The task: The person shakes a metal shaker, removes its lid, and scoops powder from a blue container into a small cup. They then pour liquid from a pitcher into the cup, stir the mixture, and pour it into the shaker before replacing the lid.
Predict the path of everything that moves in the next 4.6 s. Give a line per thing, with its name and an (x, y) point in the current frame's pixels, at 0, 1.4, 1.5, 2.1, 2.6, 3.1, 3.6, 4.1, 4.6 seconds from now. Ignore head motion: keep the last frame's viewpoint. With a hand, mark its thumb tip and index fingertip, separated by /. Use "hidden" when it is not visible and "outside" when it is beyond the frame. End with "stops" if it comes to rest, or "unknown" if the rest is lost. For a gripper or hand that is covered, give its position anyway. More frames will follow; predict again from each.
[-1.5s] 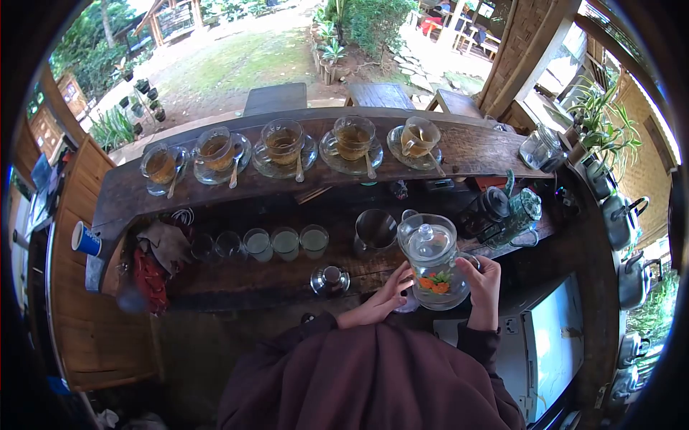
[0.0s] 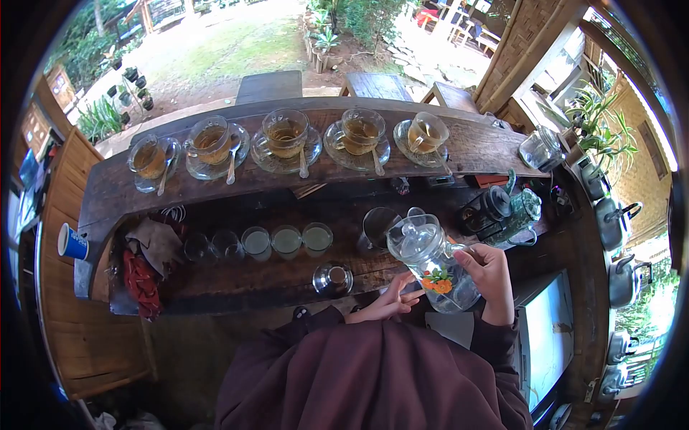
glass pitcher with orange flower print: (434, 266) (438, 260) (438, 259) (446, 255) (464, 252) (444, 245) (438, 242) (439, 240) (444, 241)
left hand: (408, 311)/(413, 270) (413, 308)/(416, 267) (413, 308)/(415, 266) (414, 300)/(417, 258) (439, 291)/(439, 251) (424, 287)/(416, 251) (424, 288)/(421, 249) (422, 287)/(422, 250) (425, 282)/(424, 240)
right hand: (456, 254)/(460, 260) (460, 250)/(464, 254) (461, 250)/(463, 254) (483, 254)/(479, 262) (499, 253)/(497, 261) (473, 238)/(474, 239) (464, 232)/(464, 231) (465, 229)/(466, 231) (484, 232)/(481, 244)

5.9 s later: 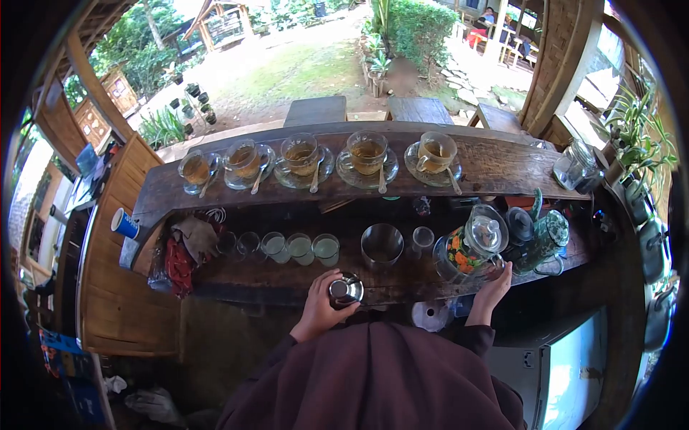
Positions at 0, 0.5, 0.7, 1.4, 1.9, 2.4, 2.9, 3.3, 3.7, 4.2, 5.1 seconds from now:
domed metal shaker lid: (344, 289) (387, 235) (388, 234) (384, 234) (383, 235) (380, 237) (381, 237) (379, 237) (383, 239) (382, 239) (389, 244)
left hand: (355, 305)/(339, 275) (399, 256)/(384, 223) (399, 253)/(386, 222) (395, 250)/(382, 220) (394, 267)/(367, 222) (392, 267)/(372, 226) (391, 262)/(372, 226) (394, 260)/(370, 230) (392, 273)/(369, 231) (401, 262)/(375, 199) (409, 241)/(399, 226)
right hand: (511, 264)/(499, 267) (539, 295)/(538, 290) (509, 284)/(513, 277) (373, 241)/(377, 216) (371, 247)/(378, 214) (368, 264)/(376, 214) (370, 261)/(378, 218) (362, 255)/(382, 221) (367, 262)/(388, 223) (370, 271)/(383, 229) (377, 274)/(382, 228)

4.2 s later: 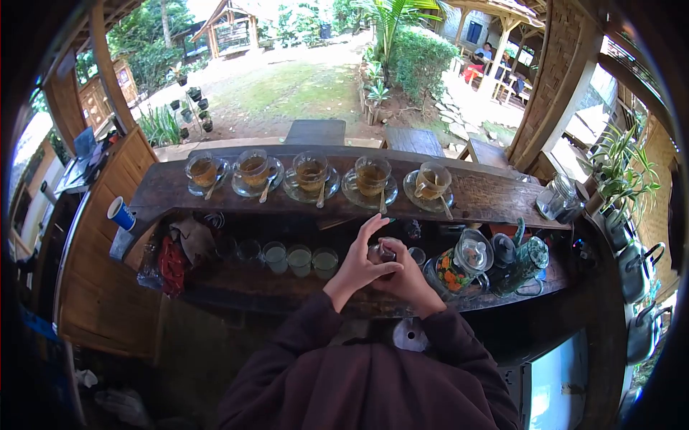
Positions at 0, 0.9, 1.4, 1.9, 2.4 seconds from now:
metal shaker body: hidden hidden (385, 274) (375, 274) (351, 288)
left hand: (402, 273)/(382, 217) (408, 256)/(398, 243) (384, 262)/(384, 242) (371, 266)/(366, 238) (357, 311)/(343, 257)
right hand: (369, 283)/(385, 244) (375, 286)/(383, 244) (376, 289)/(389, 245) (368, 291)/(376, 241) (354, 297)/(386, 231)

